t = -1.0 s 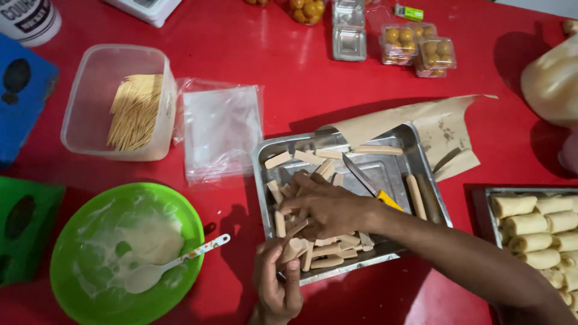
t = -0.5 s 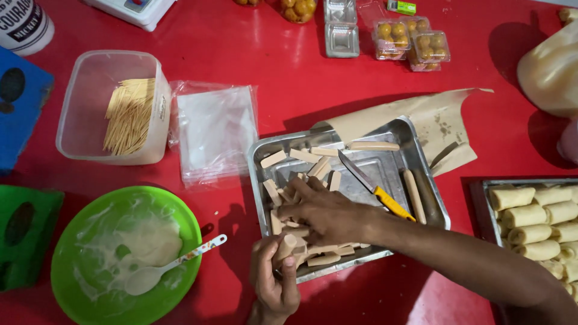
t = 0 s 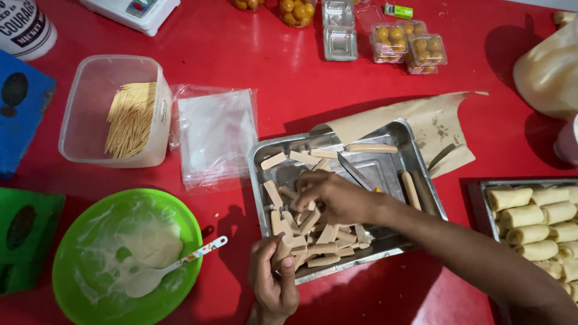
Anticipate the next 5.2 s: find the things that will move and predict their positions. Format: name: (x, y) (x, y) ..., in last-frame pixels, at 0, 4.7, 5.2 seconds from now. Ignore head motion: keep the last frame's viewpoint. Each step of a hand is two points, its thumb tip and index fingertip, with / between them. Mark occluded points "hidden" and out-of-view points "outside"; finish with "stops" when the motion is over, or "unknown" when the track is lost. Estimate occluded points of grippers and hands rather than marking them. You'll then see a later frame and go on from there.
handful of sausage strips: (307, 217) hidden outside
right hand: (316, 222)/(300, 215) outside (440, 256)/(434, 232)

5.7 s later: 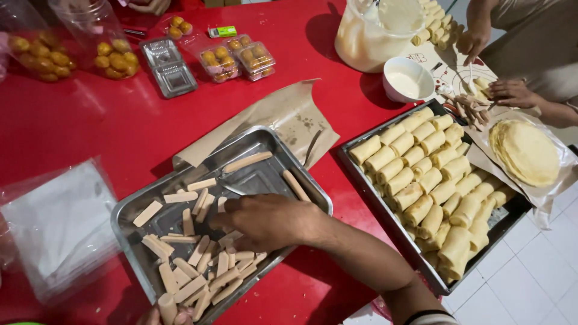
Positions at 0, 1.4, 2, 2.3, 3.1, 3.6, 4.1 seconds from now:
yellow-handled knife: (238, 191) (251, 185) (242, 179) (239, 159) (216, 201) (196, 203) (198, 201)
sausage, trimmed to a shorter length: (168, 309) (198, 281) (182, 259) (202, 213) (134, 178) (132, 190) (117, 191)
left hand: (183, 307)/(184, 309) (202, 277)/(197, 261) (187, 271)/(174, 249) (201, 225)/(190, 208) (132, 190)/(128, 165) (133, 199)/(121, 176) (118, 197)/(112, 185)
right hand: (236, 250)/(211, 226) (270, 188)/(263, 185) (256, 186)/(257, 181) (257, 163)/(237, 158) (197, 209)/(171, 178) (178, 218)/(170, 160) (181, 215)/(167, 167)

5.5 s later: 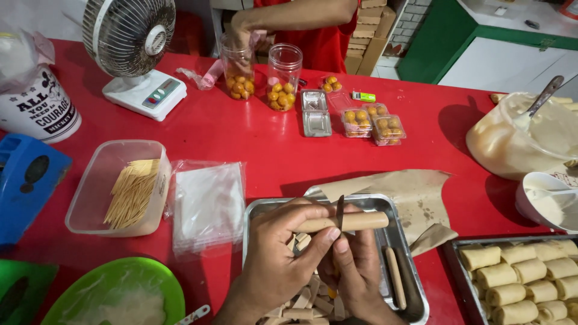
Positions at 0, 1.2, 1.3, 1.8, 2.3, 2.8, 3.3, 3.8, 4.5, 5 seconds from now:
yellow-handled knife: (339, 230) (471, 304) (484, 310) (417, 252) (329, 248) (319, 249) (321, 247) stops
sausage, trimmed to a shorter length: (336, 222) (330, 219) (334, 222) (313, 208) (293, 201) (305, 207) (308, 206) (306, 206) (307, 209) (313, 213)
left hand: (335, 227)/(333, 216) (318, 208)/(330, 200) (324, 209)/(332, 204) (302, 196)/(307, 197) (278, 184)/(291, 186) (291, 191)/(294, 196) (296, 192)/(303, 187) (295, 195)/(301, 189) (296, 197)/(301, 193) (298, 204)/(303, 196)
right hand: (342, 243)/(342, 209) (487, 300)/(442, 276) (500, 304)/(454, 289) (343, 263)/(365, 264) (338, 266)/(297, 252) (323, 266)/(305, 220) (323, 264)/(312, 219) (321, 258)/(314, 214) (322, 257)/(315, 215) (325, 258)/(321, 217)

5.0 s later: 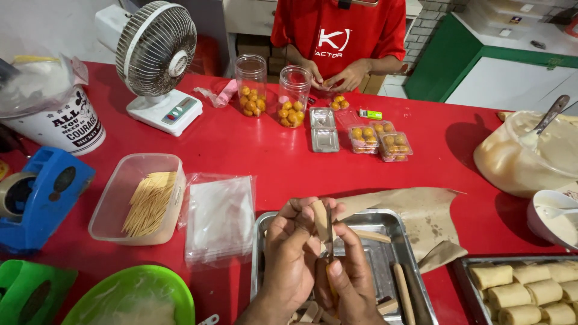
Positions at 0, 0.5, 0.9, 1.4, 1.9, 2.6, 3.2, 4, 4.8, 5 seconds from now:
yellow-handled knife: (330, 251) (332, 251) (333, 251) (336, 242) (336, 239) (331, 216) (340, 222) (373, 230) (437, 224) (410, 214)
sausage, trimmed to a shorter length: (322, 222) (326, 228) (330, 232) (334, 236) (337, 240) (339, 237) (357, 229) hidden hidden hidden
half sausage piece: (387, 307) (387, 307) (387, 307) (387, 307) (387, 307) (387, 307) (387, 307) (392, 300) (356, 231) (349, 211)
left hand: (308, 213)/(313, 206) (311, 215)/(316, 212) (313, 216)/(316, 216) (322, 221)/(323, 219) (326, 224)/(325, 222) (323, 219)/(320, 224) (321, 210)/(335, 205) (385, 322)/(388, 314) (343, 230)/(348, 206) (331, 217)/(330, 199)
right hand: (334, 266)/(329, 227) (335, 269)/(329, 229) (337, 269)/(329, 228) (338, 264)/(331, 225) (338, 263)/(333, 227) (331, 247)/(339, 225) (352, 241)/(354, 207) (387, 244)/(370, 206) (447, 239)/(426, 200) (382, 229)/(392, 204)

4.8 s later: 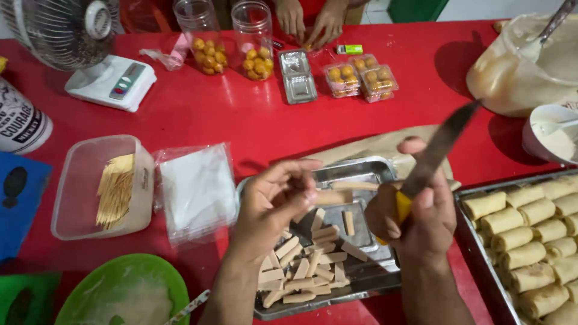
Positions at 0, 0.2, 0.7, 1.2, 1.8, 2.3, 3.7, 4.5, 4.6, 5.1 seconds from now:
yellow-handled knife: (417, 179) (388, 168) (375, 175) (305, 219) (299, 219) (304, 216) (300, 212) (301, 211) (303, 211) (303, 215)
half sausage piece: (329, 197) (319, 176) (323, 195) (283, 179) (280, 176) (282, 172) (280, 168) (280, 171) stops
left hand: (316, 197)/(319, 169) (299, 185)/(298, 164) (329, 208)/(327, 164) (275, 172)/(278, 157) (273, 176)/(278, 159) (273, 175)/(277, 152) (277, 176)/(280, 152) (281, 186)/(277, 150) (278, 180)/(280, 152) (280, 183)/(278, 157)
right hand: (428, 195)/(404, 150) (358, 190)/(368, 159) (357, 191)/(351, 174) (314, 240)/(299, 203) (308, 236)/(295, 199) (309, 234)/(298, 194) (304, 228)/(300, 186) stops

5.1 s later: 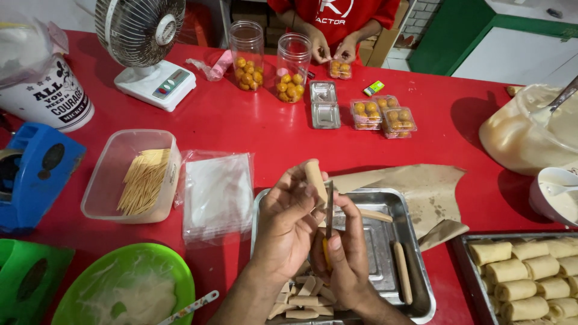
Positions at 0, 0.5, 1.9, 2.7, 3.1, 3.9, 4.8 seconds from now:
left hand: (315, 192)/(313, 169) (312, 187)/(310, 191) (316, 195)/(317, 168) stops

